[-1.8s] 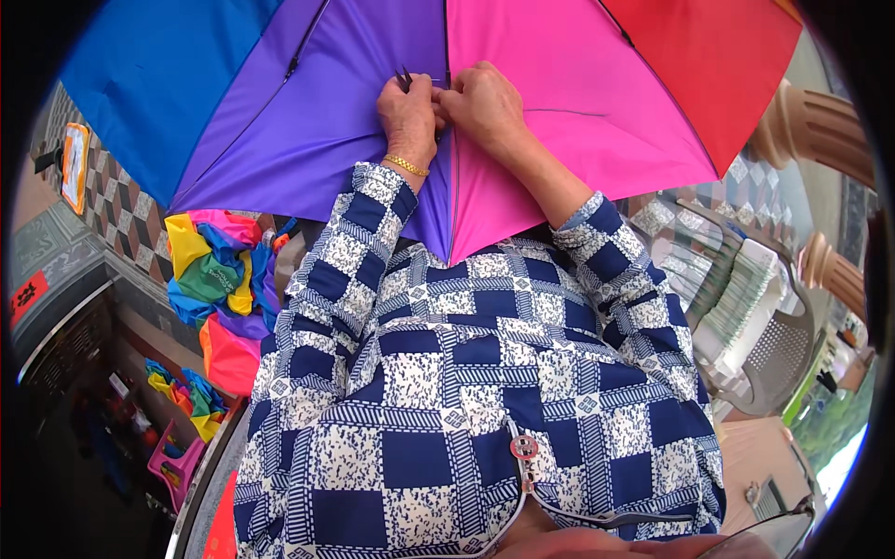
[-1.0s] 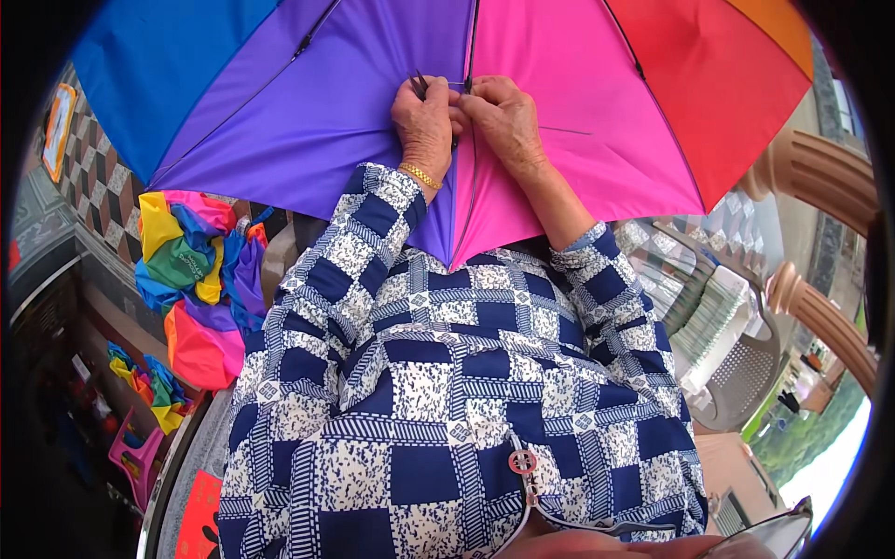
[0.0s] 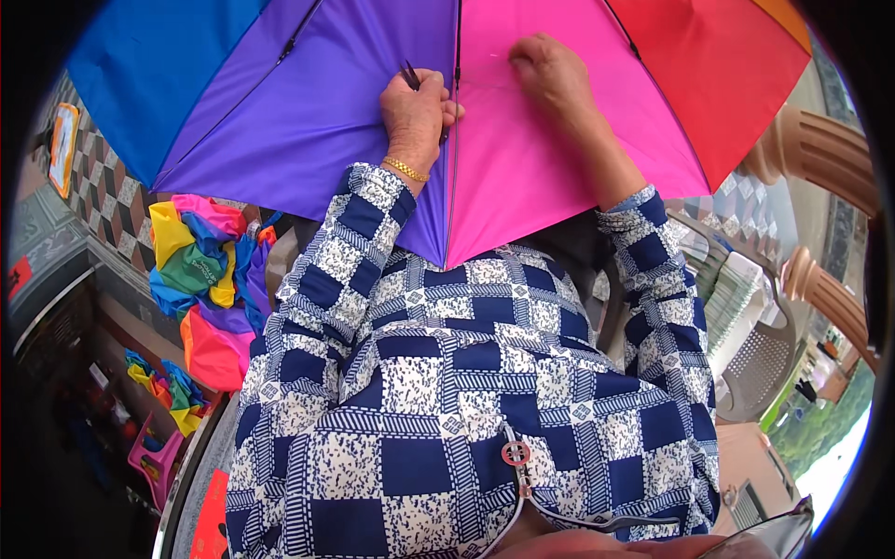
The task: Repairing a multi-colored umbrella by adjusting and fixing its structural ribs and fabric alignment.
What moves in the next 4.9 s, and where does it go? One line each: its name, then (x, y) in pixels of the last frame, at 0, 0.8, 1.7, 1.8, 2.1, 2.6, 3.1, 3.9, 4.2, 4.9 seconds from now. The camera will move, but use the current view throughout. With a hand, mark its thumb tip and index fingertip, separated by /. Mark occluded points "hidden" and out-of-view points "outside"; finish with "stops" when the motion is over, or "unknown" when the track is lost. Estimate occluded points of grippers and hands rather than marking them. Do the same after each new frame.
sewing needle with thread: (501, 56) (466, 77) (451, 80) (450, 79) (445, 77) (441, 78) (443, 77) stops
right hand: (517, 54)/(513, 53) (483, 83)/(480, 78) (460, 81)/(460, 76) (461, 80)/(462, 75) (478, 88)/(481, 82) (471, 95)/(467, 91) (459, 98)/(462, 102) stops

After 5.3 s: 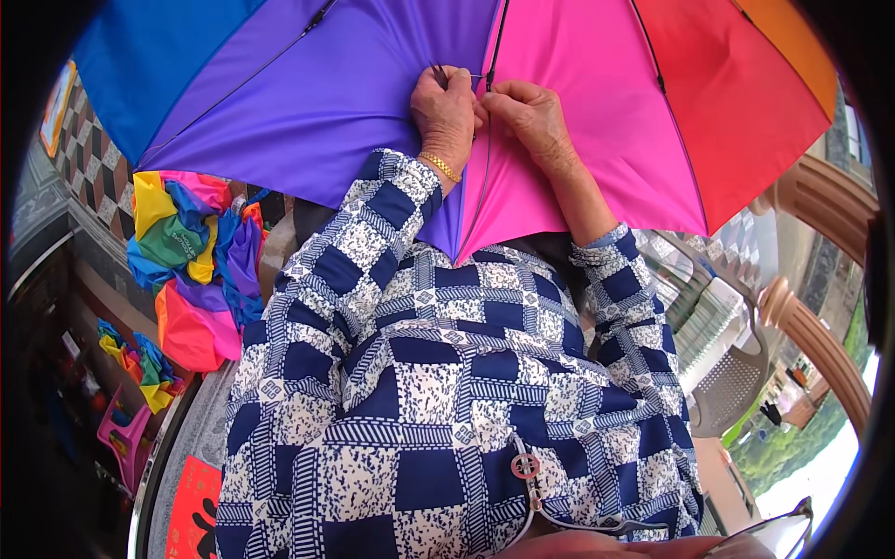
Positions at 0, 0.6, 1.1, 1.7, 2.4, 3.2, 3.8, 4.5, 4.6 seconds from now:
sewing needle with thread: (478, 75) (488, 77) (502, 79) (492, 76) (480, 79) (485, 78) (488, 79) hidden hidden
left hand: (465, 72)/(465, 81) (482, 72)/(478, 81) (481, 72)/(480, 80) (484, 73)/(483, 80) (468, 73)/(469, 84) (474, 73)/(473, 83) stops
right hand: (488, 97)/(487, 100) (490, 98)/(487, 102) (517, 98)/(520, 89) (516, 99)/(519, 95) (511, 103)/(513, 102) (513, 112)/(511, 108) (499, 103)/(504, 104) stops

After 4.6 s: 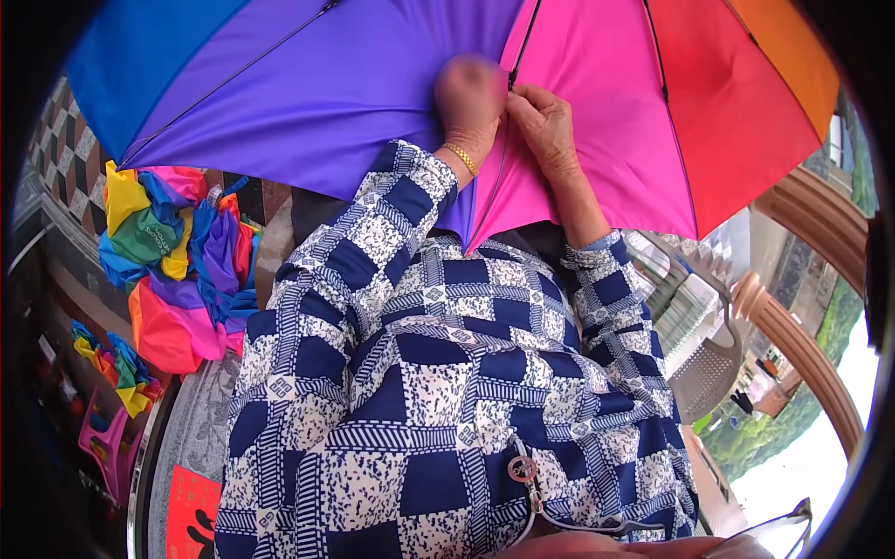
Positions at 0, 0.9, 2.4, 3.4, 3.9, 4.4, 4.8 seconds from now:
small black thread snips: hidden (486, 71) (484, 71) (471, 68) (479, 64) (458, 62) (454, 61)
sewing needle with thread: hidden (524, 81) (522, 74) (518, 75) (520, 75) (613, 91) (624, 71)
left hand: (486, 65)/(482, 76) (515, 71)/(509, 78) (517, 70)/(512, 76) (502, 66)/(499, 75) (510, 68)/(506, 69) (494, 60)/(492, 65) (486, 59)/(485, 64)
right hand: (508, 97)/(505, 100) (532, 105)/(535, 100) (535, 73)/(532, 68) (536, 78)/(535, 74) (536, 83)/(533, 76) (617, 92)/(617, 84) (651, 77)/(650, 73)

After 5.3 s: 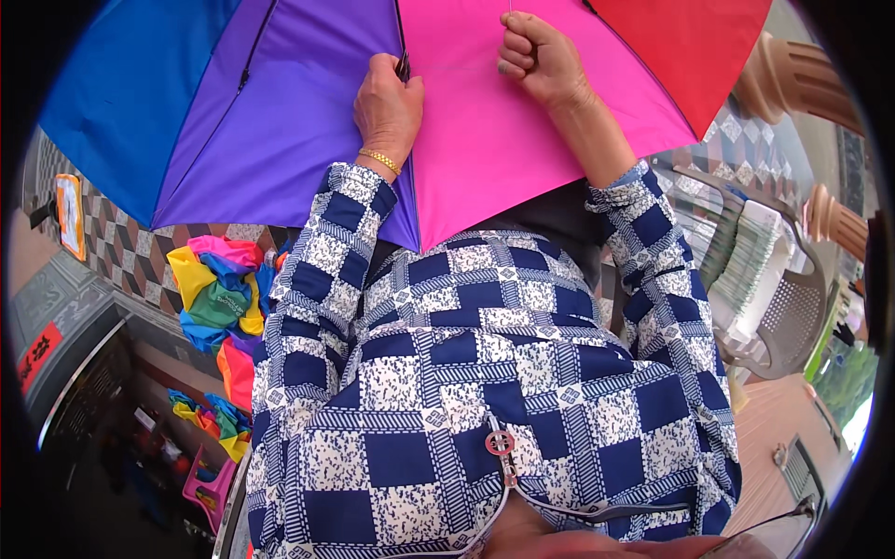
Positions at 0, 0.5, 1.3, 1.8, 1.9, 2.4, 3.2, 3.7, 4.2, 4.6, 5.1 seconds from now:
rainbow umbrella: (413, 35) (425, 35) (434, 23) (422, 31) (418, 33) (421, 34) (432, 41) (429, 26) stops
small black thread snips: (403, 68) (417, 65) (407, 27) (373, 37) (366, 39) (386, 53) (421, 70) (421, 75) (418, 73) (414, 72) (410, 70)
sewing needle with thread: (509, 11) hidden hidden hidden hidden hidden (512, 30) (535, 11) (538, 13) (541, 14) (510, 59)
left hand: (415, 76)/(396, 70) (423, 73)/(412, 62) (432, 36)/(427, 41) (407, 36)/(403, 40) (399, 35)/(395, 39) (402, 51)/(397, 49) (422, 74)/(418, 60) (430, 77)/(421, 62) (413, 81)/(402, 72) (403, 73)/(400, 74) (404, 80)/(389, 74)
right hand: (511, 15)/(517, 22) (530, 4)/(531, 8) (432, 73)/(428, 68) (420, 64)/(420, 59) (419, 65)/(418, 60) (469, 19)/(466, 24) (511, 13)/(522, 26) (541, 13)/(555, 28) unknown

